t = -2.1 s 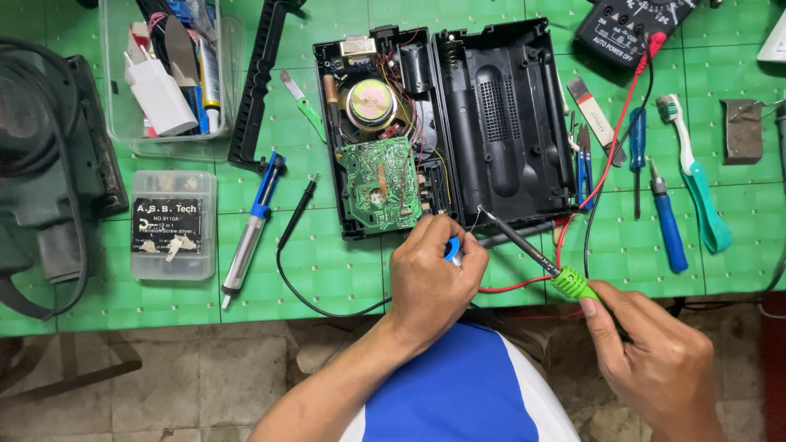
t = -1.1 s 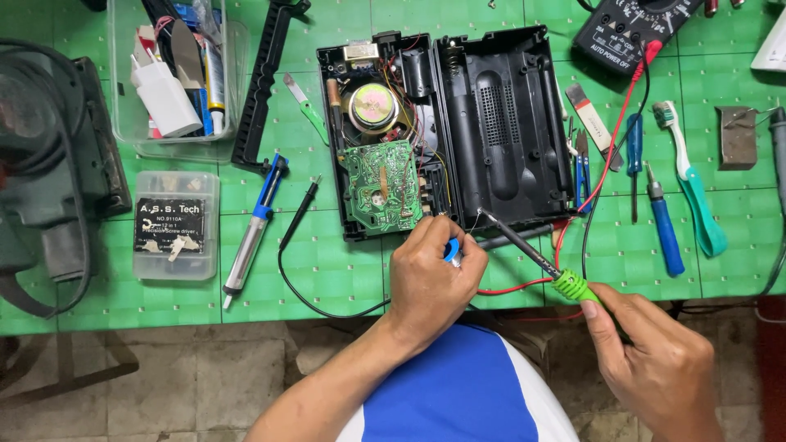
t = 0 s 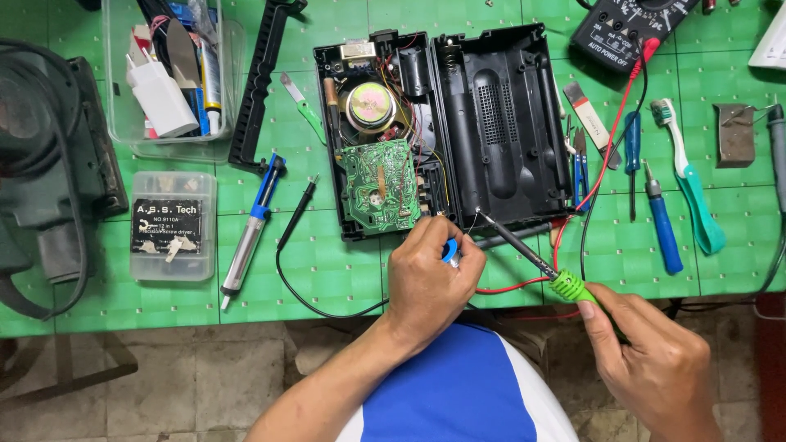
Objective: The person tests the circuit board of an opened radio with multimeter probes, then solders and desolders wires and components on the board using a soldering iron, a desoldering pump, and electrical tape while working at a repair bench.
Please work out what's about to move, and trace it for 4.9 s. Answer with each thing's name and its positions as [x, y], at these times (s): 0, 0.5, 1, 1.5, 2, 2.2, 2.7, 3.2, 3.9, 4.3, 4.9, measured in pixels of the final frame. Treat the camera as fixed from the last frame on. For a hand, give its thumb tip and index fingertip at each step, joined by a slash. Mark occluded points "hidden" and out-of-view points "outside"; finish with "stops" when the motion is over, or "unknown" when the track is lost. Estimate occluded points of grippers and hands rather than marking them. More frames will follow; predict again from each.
green-handled soldering iron: [567, 286] [567, 284] [581, 283] [614, 274] [626, 192] [596, 143] [551, 112] [545, 107] [539, 106] stops
blue solder wire spool: [450, 250] [450, 252] [426, 304] [349, 304] [355, 155] [397, 84] [412, 47] [420, 43] stops
left hand: [459, 239]/[454, 250] [461, 240]/[455, 250] [442, 283]/[432, 297] [358, 285]/[354, 294] [385, 144]/[369, 151] [416, 83]/[403, 77] [428, 47]/[413, 39] [428, 48]/[416, 45] stops
right hand: [589, 302]/[588, 286] [589, 298]/[587, 285] [605, 297]/[605, 284] [636, 293]/[638, 280] [654, 206]/[652, 190] [625, 155]/[621, 147] [576, 118]/[570, 116] [568, 114]/[563, 117] [562, 114]/[556, 112] [559, 115]/[553, 112] [556, 111]/[559, 99]

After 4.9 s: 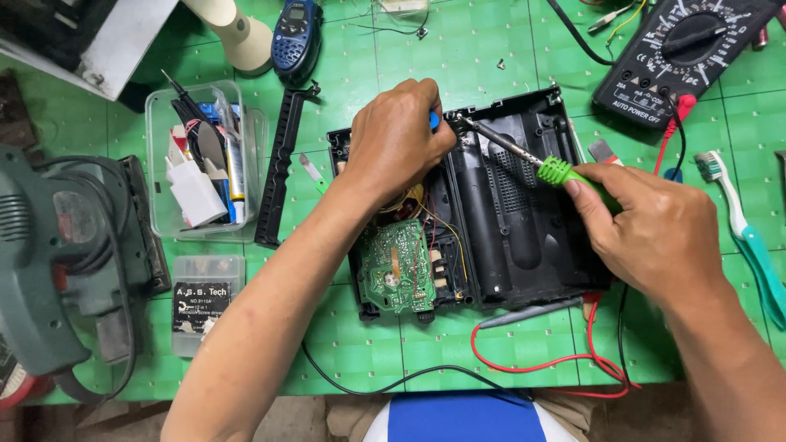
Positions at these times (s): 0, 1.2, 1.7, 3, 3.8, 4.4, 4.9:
green-handled soldering iron: [554, 172] [554, 171] [554, 171] [555, 171] [556, 173] [571, 174] [727, 203]
blue solder wire spool: [434, 120] [434, 120] [435, 118] [437, 118] [434, 118] [426, 113] [195, 269]
left hand: [435, 129]/[427, 124] [437, 128]/[427, 122] [437, 125]/[429, 120] [440, 123]/[430, 119] [437, 124]/[430, 119] [434, 118]/[426, 117] [212, 269]/[206, 254]
right hand: [576, 182]/[579, 168] [577, 180]/[581, 166] [577, 181]/[581, 166] [578, 181]/[582, 168] [579, 183]/[585, 168] [595, 184]/[598, 171] [761, 230]/[754, 210]

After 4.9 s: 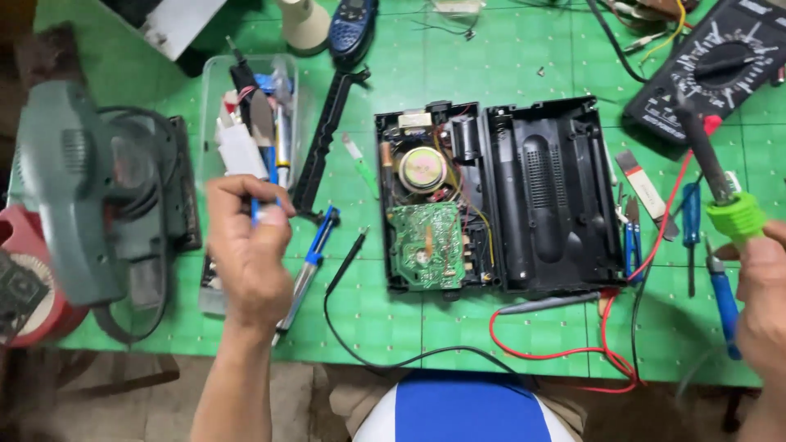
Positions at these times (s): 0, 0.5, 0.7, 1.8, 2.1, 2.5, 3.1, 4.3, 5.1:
green-handled soldering iron: [736, 216] [729, 230] [727, 236] [684, 213] [679, 211] [663, 210] [655, 208] hidden hidden
blue solder wire spool: [257, 211] [322, 196] [344, 189] hidden hidden [334, 173] stops
left hand: [273, 213]/[268, 199] [341, 198]/[318, 178] [361, 190]/[333, 180] [454, 102]/[441, 101] [438, 111]/[442, 114] [433, 126]/[443, 128] [456, 109]/[450, 106] [325, 256]/[319, 247] [351, 207]/[315, 188]
right hand: [766, 242]/[759, 226] [741, 273]/[722, 250] [754, 258]/[749, 246] [710, 228]/[706, 214] [705, 227]/[703, 209] [690, 220]/[696, 203] [685, 219]/[690, 204] unknown

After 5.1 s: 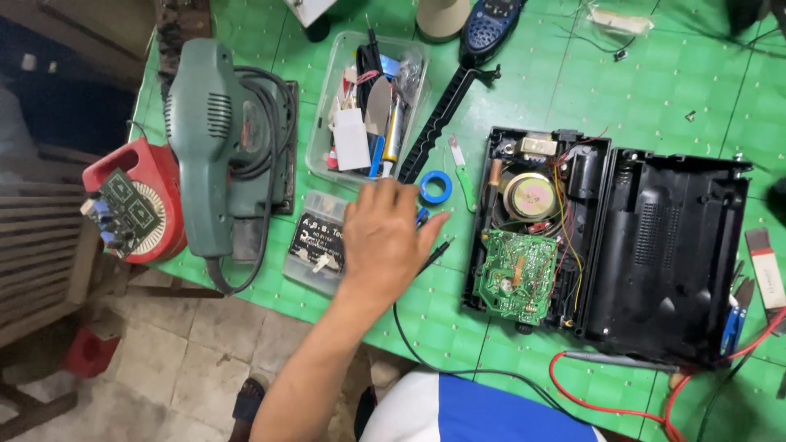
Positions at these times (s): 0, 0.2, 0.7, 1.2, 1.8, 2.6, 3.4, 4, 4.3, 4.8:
green-handled soldering iron: hidden outside [764, 250] [742, 222] [725, 209] [716, 208] stops
blue solder wire spool: [435, 187] [435, 187] [481, 170] [552, 115] [568, 109] [577, 115] [583, 116] stops
left hand: [445, 222]/[416, 195] [460, 211]/[435, 166] [494, 176]/[486, 148] [564, 120]/[564, 125] [588, 118]/[575, 120] [590, 126]/[581, 121] stops

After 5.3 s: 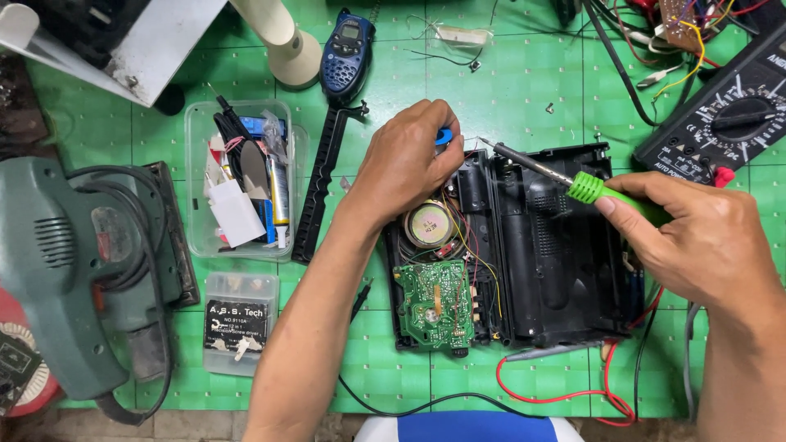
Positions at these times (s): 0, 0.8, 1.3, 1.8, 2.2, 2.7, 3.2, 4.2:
green-handled soldering iron: [586, 188] [587, 186] [689, 210] [723, 266] [725, 257] [698, 246] [679, 234] [664, 233]
blue solder wire spool: [443, 136] [437, 133] [347, 237] [364, 285] [360, 282] [354, 280] stops
thin red radio wire: [461, 160] [461, 160] [461, 160] [461, 160] [461, 160] [458, 157] [460, 158] [498, 176]
left hand: [458, 141]/[450, 139] [455, 137]/[445, 137] [361, 241]/[353, 223] [371, 284]/[361, 261] [410, 249]/[399, 236] [463, 170]/[448, 160] [463, 167]/[451, 158] [498, 183]/[491, 184]
right hand: [607, 202]/[613, 188] [611, 200]/[616, 187] [706, 232]/[711, 212] [741, 289]/[753, 266] [737, 282]/[752, 257] [716, 267]/[726, 246] [697, 250]/[703, 229] [684, 249]/[694, 229]

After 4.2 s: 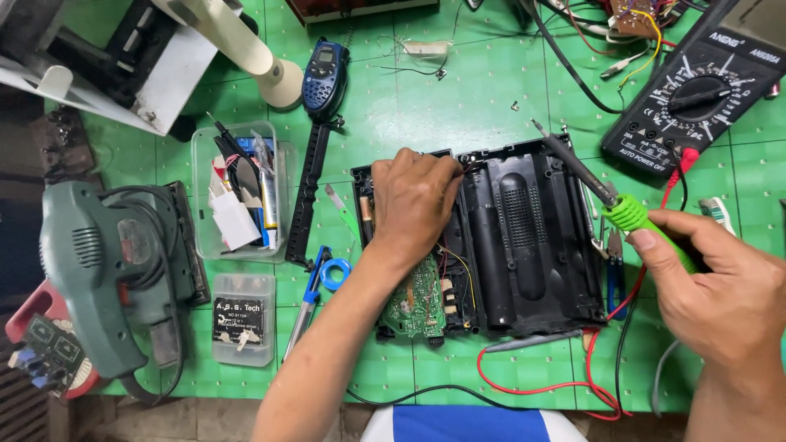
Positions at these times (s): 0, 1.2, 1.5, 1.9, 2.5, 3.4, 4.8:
green-handled soldering iron: [628, 215] [615, 210] [611, 209] [601, 210] [583, 211] [578, 206] [573, 203]
thin red radio wire: [464, 171] [446, 166] [458, 171] stops
left hand: [462, 177]/[453, 178] [430, 178]/[422, 181] [443, 179]/[439, 179] [453, 182]/[445, 183] stops
right hand: [647, 229]/[657, 209] [636, 226]/[647, 208] [632, 226]/[643, 208] [619, 222]/[629, 205] [601, 220]/[607, 209] [602, 210]/[606, 205] [590, 211]/[601, 203]

